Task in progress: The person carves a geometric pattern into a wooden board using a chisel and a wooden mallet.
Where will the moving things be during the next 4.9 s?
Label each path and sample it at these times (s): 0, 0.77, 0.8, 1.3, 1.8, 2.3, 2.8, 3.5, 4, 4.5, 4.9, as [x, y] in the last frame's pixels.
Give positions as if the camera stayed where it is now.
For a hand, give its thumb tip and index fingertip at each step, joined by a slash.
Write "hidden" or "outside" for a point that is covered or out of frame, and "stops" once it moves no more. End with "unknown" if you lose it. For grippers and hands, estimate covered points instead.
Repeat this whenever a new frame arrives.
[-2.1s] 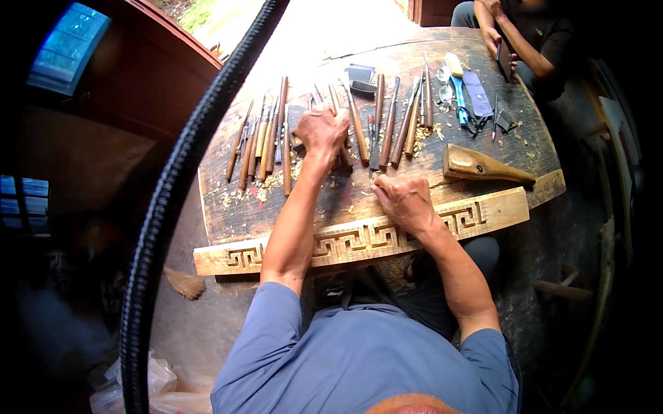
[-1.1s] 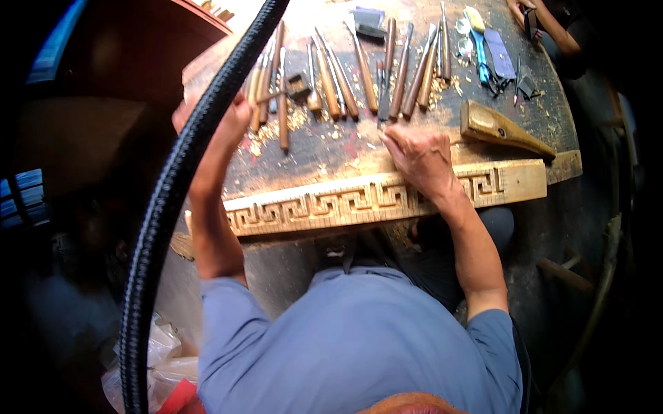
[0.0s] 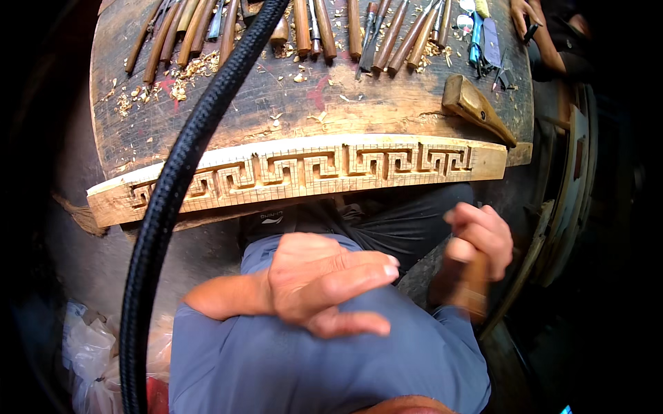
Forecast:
long wooden-handled chisel: [472, 271] [433, 235] [431, 234] [435, 222] [430, 218] [436, 229] [306, 188] [271, 194] [278, 193] [285, 206] [273, 198]
left hand: [393, 312]/[398, 256] [399, 219]/[407, 190] [399, 218]/[406, 189] [397, 210]/[404, 184] [399, 208]/[400, 180] [401, 208]/[406, 185] [238, 249]/[219, 153] [174, 272]/[168, 183] [186, 210]/[203, 187] [174, 268]/[186, 183] [170, 260]/[182, 182]
right hand: [448, 263]/[461, 240] [461, 298]/[435, 262] [461, 295]/[435, 261] [484, 268]/[437, 249] [460, 237]/[420, 238] [495, 274]/[440, 248] [277, 201]/[318, 182] [225, 215]/[255, 200] [236, 217]/[258, 194] [235, 216]/[263, 209] [234, 217]/[260, 204]

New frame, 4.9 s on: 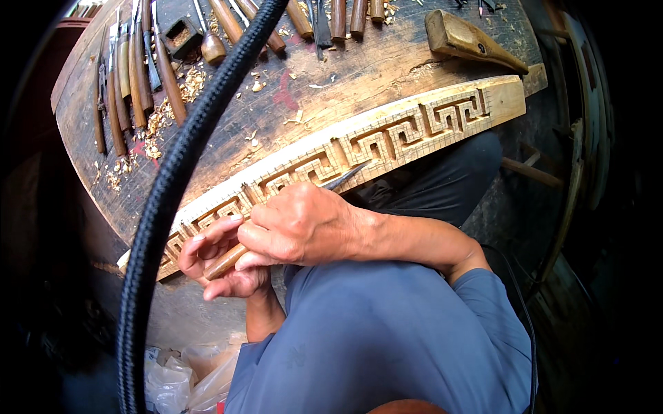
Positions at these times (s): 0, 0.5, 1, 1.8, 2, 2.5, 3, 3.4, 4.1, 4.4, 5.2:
long wooden-handled chisel: [282, 218] [316, 235] [458, 258] [455, 219] [449, 222] [452, 210] [449, 227] [442, 232] [452, 221] [447, 224] [434, 253]
left hand: [204, 311]/[192, 234] [220, 321]/[189, 223] [409, 219]/[413, 194] [409, 193]/[416, 162] [407, 193]/[413, 163] [408, 188]/[409, 158] [407, 195]/[411, 170] [406, 195]/[410, 168] [403, 191]/[408, 168] [404, 190]/[411, 166] [402, 212]/[404, 190]
right hand: [250, 251]/[269, 232] [265, 251]/[294, 232] [492, 352]/[454, 289] [495, 309]/[450, 245] [466, 291]/[441, 246] [469, 244]/[444, 230] [449, 299]/[441, 255] [432, 292]/[431, 252] [486, 276]/[449, 246] [463, 283]/[440, 248] [440, 341]/[430, 283]

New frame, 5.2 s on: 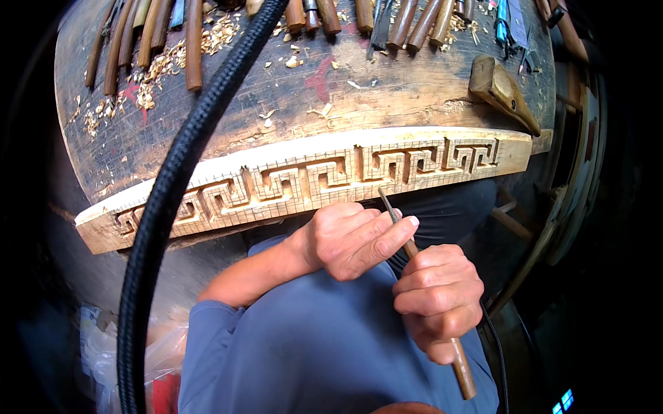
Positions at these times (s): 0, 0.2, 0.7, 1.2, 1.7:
long wooden-handled chisel: [429, 286] [417, 281] [340, 277] [253, 165] [262, 164]
left hand: [397, 236]/[410, 217] [388, 224]/[411, 208] [359, 196]/[357, 183] [343, 160]/[338, 147] [350, 161]/[345, 152]
right hand: [431, 370]/[420, 313] [387, 366]/[402, 309] [366, 277]/[380, 255] [511, 96]/[536, 79] [488, 95]/[508, 73]

